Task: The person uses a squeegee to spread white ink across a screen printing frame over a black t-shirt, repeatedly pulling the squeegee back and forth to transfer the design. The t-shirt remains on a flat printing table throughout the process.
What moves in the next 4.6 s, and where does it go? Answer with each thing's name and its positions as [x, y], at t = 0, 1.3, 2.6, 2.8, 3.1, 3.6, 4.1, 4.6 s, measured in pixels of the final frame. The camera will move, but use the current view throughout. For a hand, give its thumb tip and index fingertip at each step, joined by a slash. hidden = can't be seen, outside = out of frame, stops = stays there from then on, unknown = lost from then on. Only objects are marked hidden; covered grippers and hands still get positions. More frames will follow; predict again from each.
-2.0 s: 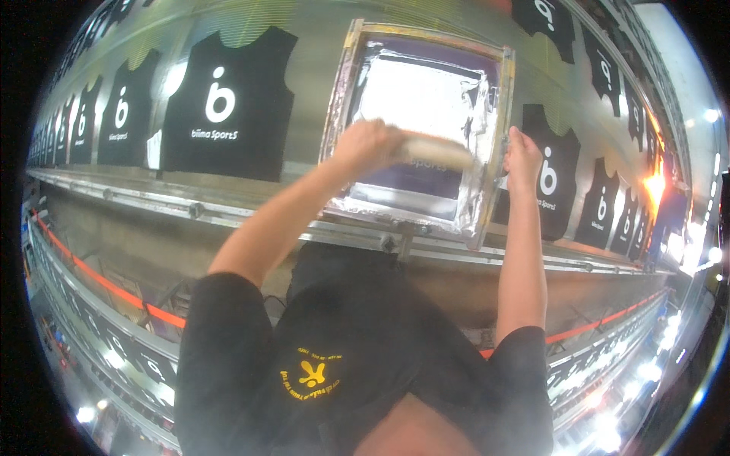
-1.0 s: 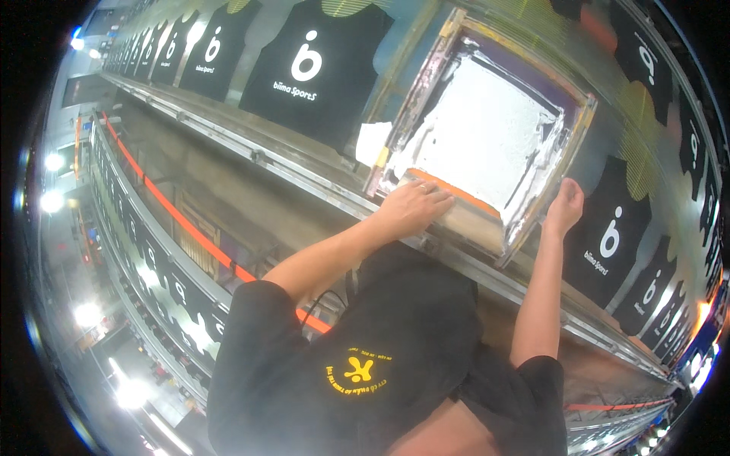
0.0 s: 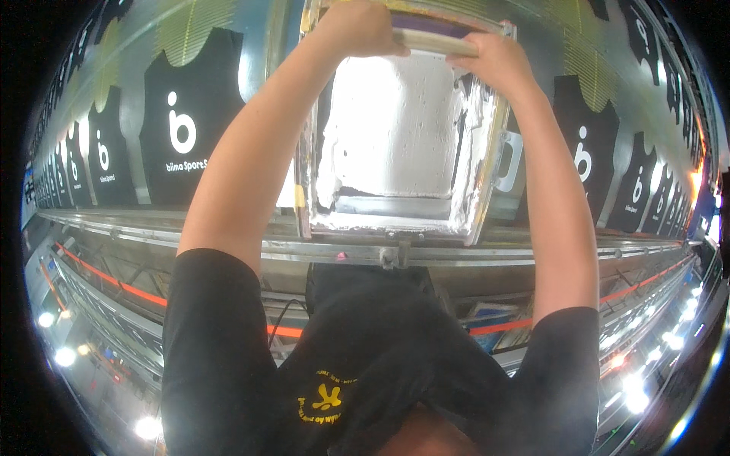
wooden squeegee with orange blade: [420, 41] [412, 53] [408, 60] [412, 49] [403, 116] [402, 198] [425, 82] [425, 69]
left hand: [402, 54]/[374, 38] [396, 65]/[368, 52] [382, 73]/[360, 66] [389, 59]/[368, 47] [383, 129]/[360, 118] [375, 205]/[379, 192] [388, 84]/[393, 79] [399, 83]/[391, 68]
right hand: [448, 59]/[463, 46] [439, 69]/[456, 62] [438, 77]/[454, 72] [436, 62]/[455, 56] [428, 128]/[446, 119] [470, 181]/[482, 162] [502, 126]/[497, 131] [516, 126]/[510, 127]

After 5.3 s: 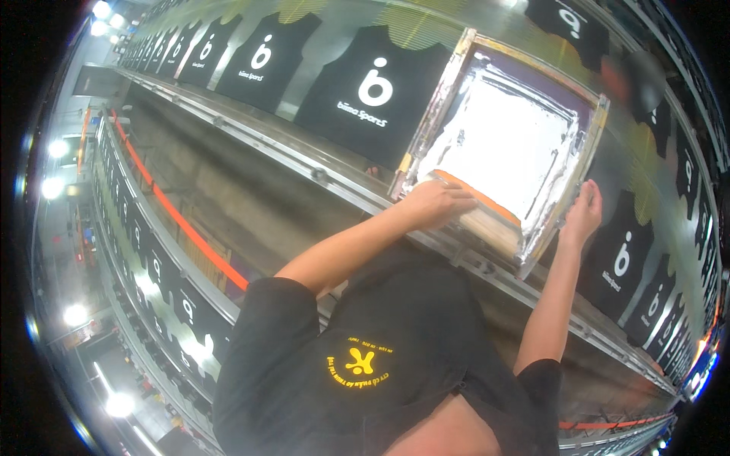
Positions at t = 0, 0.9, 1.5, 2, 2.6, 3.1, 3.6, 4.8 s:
wooden squeegee with orange blade: [472, 212] [403, 70] [421, 54] [355, 148] [407, 57] [387, 94] [352, 139] [356, 145]
screen printing frame: [502, 150] [386, 95] [380, 92] stops
left hand: [456, 213]/[472, 201] [377, 69]/[390, 65] [400, 59]/[391, 49] [338, 149]/[339, 135] [385, 62]/[377, 57] [367, 93]/[363, 85] [332, 137]/[332, 129] [336, 141]/[337, 131]
right hand: [586, 184]/[585, 182] [458, 117]/[470, 120] [431, 66]/[445, 65] [385, 169]/[386, 154] [420, 73]/[432, 72] [405, 111]/[417, 107] [373, 157]/[382, 151] [369, 162]/[383, 155]

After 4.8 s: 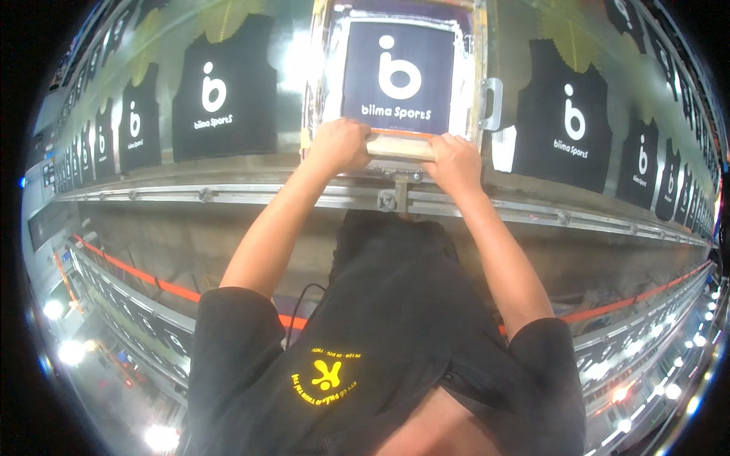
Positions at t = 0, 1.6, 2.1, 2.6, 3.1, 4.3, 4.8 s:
wooden squeegee with orange blade: [397, 146] [394, 158] [245, 149] [168, 134] [207, 44] [182, 116] [198, 47]
screen printing frame: [397, 80] [398, 83] [251, 81] [186, 97] stops
left hand: [370, 151]/[363, 138] [376, 173]/[384, 153] [235, 164]/[242, 139] [158, 146]/[161, 129] [190, 61]/[188, 54] [171, 132]/[170, 124] [183, 64]/[178, 60]
right hand: [422, 159]/[434, 146] [507, 64]/[509, 63] [338, 53]/[349, 50] [248, 71]/[262, 63] [245, 65]/[271, 50] [199, 119]/[203, 111] [213, 50]/[227, 37]

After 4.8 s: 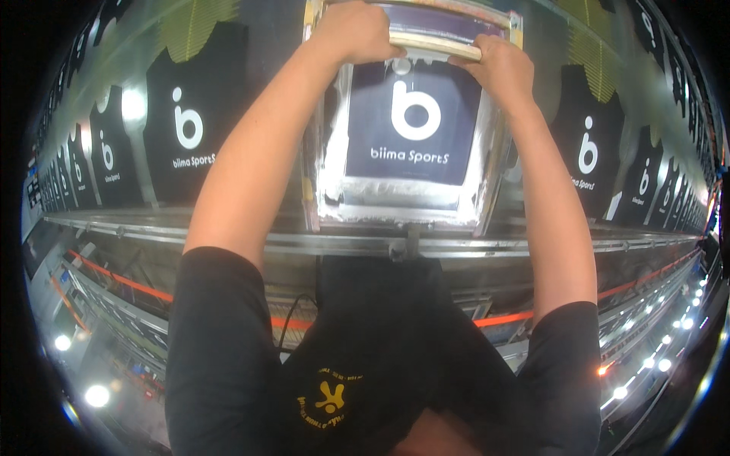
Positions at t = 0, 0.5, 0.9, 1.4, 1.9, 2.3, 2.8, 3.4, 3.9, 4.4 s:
wooden squeegee with orange blade: [424, 44] [405, 195] [417, 122] [424, 55] [404, 197] [414, 175] [434, 43] [405, 209] [262, 196] [163, 180]
screen printing frame: [411, 119] [411, 119] [411, 119] [411, 119] [411, 119] [411, 119] [412, 114] [411, 127] [257, 110] [172, 108]
left hand: [397, 57]/[371, 44] [371, 200]/[364, 186] [386, 137]/[361, 123] [396, 69]/[374, 55] [373, 203]/[366, 187] [387, 180]/[389, 171] [407, 48]/[402, 39] [388, 224]/[398, 202] [248, 208]/[256, 185] [153, 185]/[158, 171]
right hand: [453, 63]/[478, 58] [446, 200]/[452, 199] [448, 138]/[472, 131] [452, 73]/[478, 69] [435, 211]/[451, 197] [520, 138]/[526, 135] [523, 120]/[516, 123] [542, 108]/[542, 104] [381, 86]/[390, 78] [249, 95]/[268, 82]

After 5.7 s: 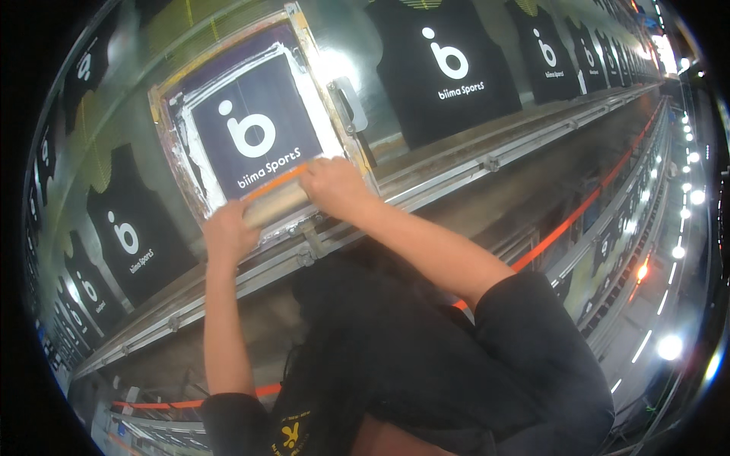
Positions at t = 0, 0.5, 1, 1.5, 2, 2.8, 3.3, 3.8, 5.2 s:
wooden squeegee with orange blade: [275, 199] [229, 104] [241, 107] [278, 204] [231, 82] [276, 202] [253, 128] [235, 79] [160, 275]
screen printing frame: [255, 135] [255, 135] [255, 135] [255, 135] [255, 135] [255, 135] [267, 138] [265, 139] [142, 216]
left hand: [259, 218]/[246, 202] [214, 131]/[202, 132] [224, 131]/[212, 130] [259, 223]/[252, 213] [215, 109]/[204, 112] [260, 220]/[257, 203] [235, 151]/[237, 145] [230, 98]/[223, 95] [155, 292]/[151, 276]
right hand: [308, 185]/[310, 181] [259, 99]/[270, 89] [264, 105]/[275, 89] [309, 189]/[313, 185] [255, 79]/[268, 65] [302, 189]/[308, 165] [348, 85]/[356, 86] [335, 75]/[339, 86] [161, 204]/[170, 188]

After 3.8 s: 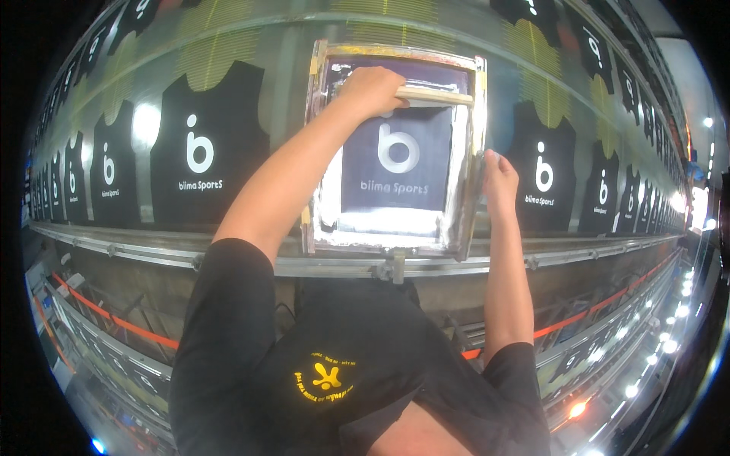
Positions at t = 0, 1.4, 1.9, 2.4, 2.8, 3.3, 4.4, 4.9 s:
wooden squeegee with orange blade: [416, 93] [212, 209] [196, 218] [190, 217] [190, 218] [185, 214] [188, 207] [212, 93]
screen printing frame: [396, 153] [219, 137] [216, 138] [214, 145] stops
left hand: [403, 106]/[394, 95] [196, 222]/[200, 204] [183, 224]/[191, 206] [175, 227]/[187, 207] [177, 225]/[187, 206] [173, 220]/[184, 202] [161, 218]/[162, 200] [204, 104]/[196, 98]
right hand: [489, 150]/[483, 156] [265, 145]/[281, 136] [256, 166]/[283, 147] [442, 193]/[450, 182] [455, 195]/[436, 159] [473, 234]/[456, 177] [230, 190]/[239, 168] [223, 97]/[239, 87]

